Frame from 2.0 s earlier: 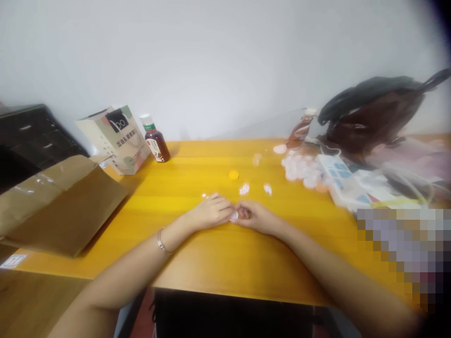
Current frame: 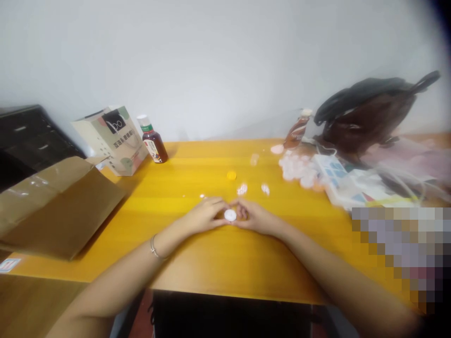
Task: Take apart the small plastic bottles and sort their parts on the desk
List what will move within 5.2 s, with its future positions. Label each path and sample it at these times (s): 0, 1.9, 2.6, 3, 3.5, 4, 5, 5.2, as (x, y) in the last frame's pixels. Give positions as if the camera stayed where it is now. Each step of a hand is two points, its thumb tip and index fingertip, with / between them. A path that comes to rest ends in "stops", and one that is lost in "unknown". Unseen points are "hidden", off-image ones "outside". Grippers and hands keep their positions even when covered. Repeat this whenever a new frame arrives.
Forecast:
white round plastic cap: (230, 215) (204, 176) stops
small white plastic plug: hidden (229, 216) (198, 182) (182, 179) (184, 179) (186, 185) stops
orange plastic bottle base: hidden hidden hidden hidden (249, 212) (249, 213) (237, 218) (236, 219)
clear plastic cover: hidden hidden hidden hidden (249, 210) (249, 211) (237, 216) (236, 217)
left hand: (231, 222)/(231, 212) (230, 216)/(233, 213) (198, 184)/(199, 184) (181, 179)/(181, 179) (182, 177)/(183, 176) (185, 185)/(187, 185) (239, 228)/(232, 220) (236, 229)/(229, 220)
right hand: (234, 222)/(230, 210) (289, 172)/(295, 166) (289, 175)/(293, 169) (274, 193)/(277, 192) (244, 214)/(247, 211) (242, 216)/(246, 212) (229, 222)/(243, 218) (228, 222)/(246, 224)

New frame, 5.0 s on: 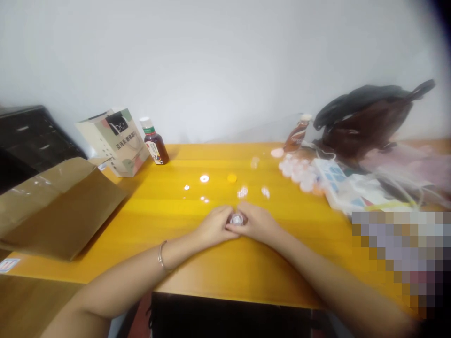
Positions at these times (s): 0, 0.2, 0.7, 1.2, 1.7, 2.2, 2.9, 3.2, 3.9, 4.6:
left hand: (239, 231)/(232, 223) (236, 232)/(229, 222) (235, 234)/(229, 224) stops
right hand: (229, 225)/(243, 221) (228, 225)/(246, 227) (229, 224)/(243, 229) (234, 228)/(232, 225) (230, 225)/(236, 213) (224, 236)/(235, 210) (227, 229)/(231, 215) (233, 227)/(231, 220) (236, 230)/(231, 223) (230, 229)/(231, 218)

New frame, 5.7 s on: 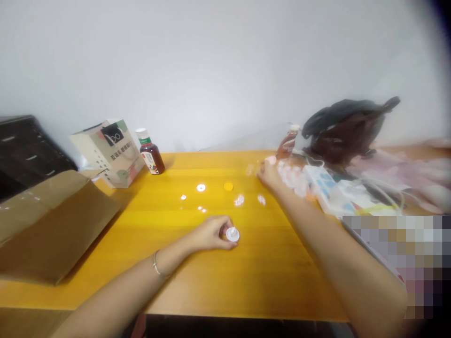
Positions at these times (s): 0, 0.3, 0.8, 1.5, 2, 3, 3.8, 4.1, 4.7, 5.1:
small pinkish-white plastic clip: hidden hidden (233, 232) (238, 219) (241, 216) (232, 215) (230, 217) (232, 220) stops
left hand: (235, 245)/(230, 234) (234, 246)/(230, 234) (235, 246)/(230, 235) (237, 247)/(230, 237) (239, 259)/(230, 238) (232, 221)/(232, 215) (231, 223)/(232, 217) (231, 225)/(233, 218) (231, 226)/(230, 225) (230, 224)/(232, 218)
right hand: (259, 174)/(260, 164) (258, 173)/(262, 162) (236, 237)/(233, 233) (234, 227)/(234, 231) (235, 221)/(239, 219) (233, 215)/(232, 219) (232, 220)/(231, 216) (232, 218)/(233, 219) (233, 222)/(234, 225) (234, 215)/(237, 218)

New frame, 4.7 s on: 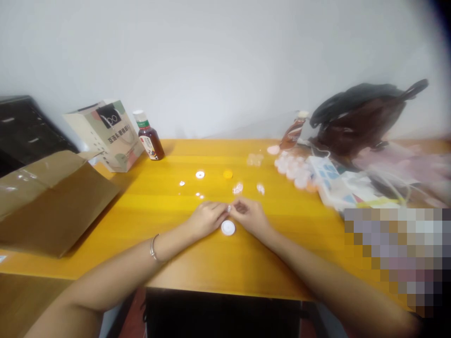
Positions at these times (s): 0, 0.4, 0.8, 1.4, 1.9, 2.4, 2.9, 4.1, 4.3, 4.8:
small pinkish-white plastic clip: (230, 207) (231, 205) (229, 203) (233, 202) (234, 190) stops
left hand: (228, 212)/(227, 211) (227, 210)/(229, 204) (226, 209)/(227, 202) (224, 208)/(224, 201) (225, 209)/(227, 202) (224, 208)/(229, 200) (226, 208)/(230, 203) (227, 207)/(223, 214) stops
right hand: (230, 208)/(231, 211) (231, 201)/(234, 205) (234, 199)/(234, 204) (235, 199)/(240, 203) (236, 186)/(235, 185) (240, 184)/(238, 185) (227, 209)/(227, 207) (229, 204)/(233, 208) (230, 202)/(232, 207) (227, 203)/(231, 206)

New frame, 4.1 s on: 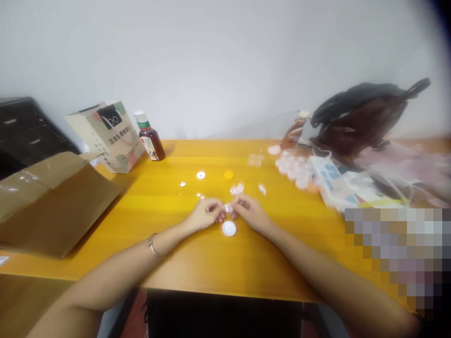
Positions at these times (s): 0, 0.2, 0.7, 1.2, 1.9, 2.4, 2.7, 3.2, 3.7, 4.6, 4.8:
small white plastic insert: (228, 207) (228, 207) (227, 208) (228, 206) (230, 209) (230, 209) (228, 205) (247, 187) (271, 186) stops
left hand: (228, 208)/(224, 215) (228, 206)/(224, 215) (229, 207)/(225, 214) (230, 206)/(227, 212) (231, 207)/(228, 214) (231, 208)/(228, 214) (230, 205)/(226, 211) (228, 204)/(227, 211) (227, 202)/(228, 212) (228, 242)/(233, 223) (228, 240)/(231, 224)
right hand: (230, 205)/(234, 209) (231, 202)/(233, 207) (227, 204)/(232, 206) (230, 202)/(231, 206) (238, 184)/(237, 185) (238, 184)/(236, 186) (236, 195)/(234, 190) (249, 189)/(249, 193) (274, 183)/(277, 191) (261, 183)/(265, 184) (241, 212)/(244, 205)

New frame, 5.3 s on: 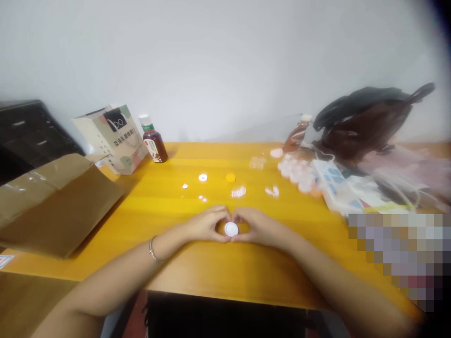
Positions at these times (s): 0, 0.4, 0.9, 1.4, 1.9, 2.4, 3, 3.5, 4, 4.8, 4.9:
white plastic disc lid: (231, 228) (232, 222) (243, 178) stops
left hand: (231, 241)/(231, 226) (231, 240)/(231, 226) (230, 239)/(231, 225) (230, 239)/(232, 224) (231, 240)/(232, 222) (232, 230)/(233, 226) (230, 230)/(231, 228) (199, 197)/(194, 201) (204, 199)/(200, 202) (230, 226)/(234, 224) (231, 227)/(234, 225)
right hand: (234, 238)/(235, 227) (238, 226)/(236, 221) (243, 182)/(248, 184) (243, 182)/(246, 184) (233, 240)/(234, 221) (233, 236)/(233, 225) (233, 235)/(232, 225) (234, 233)/(233, 224) stops

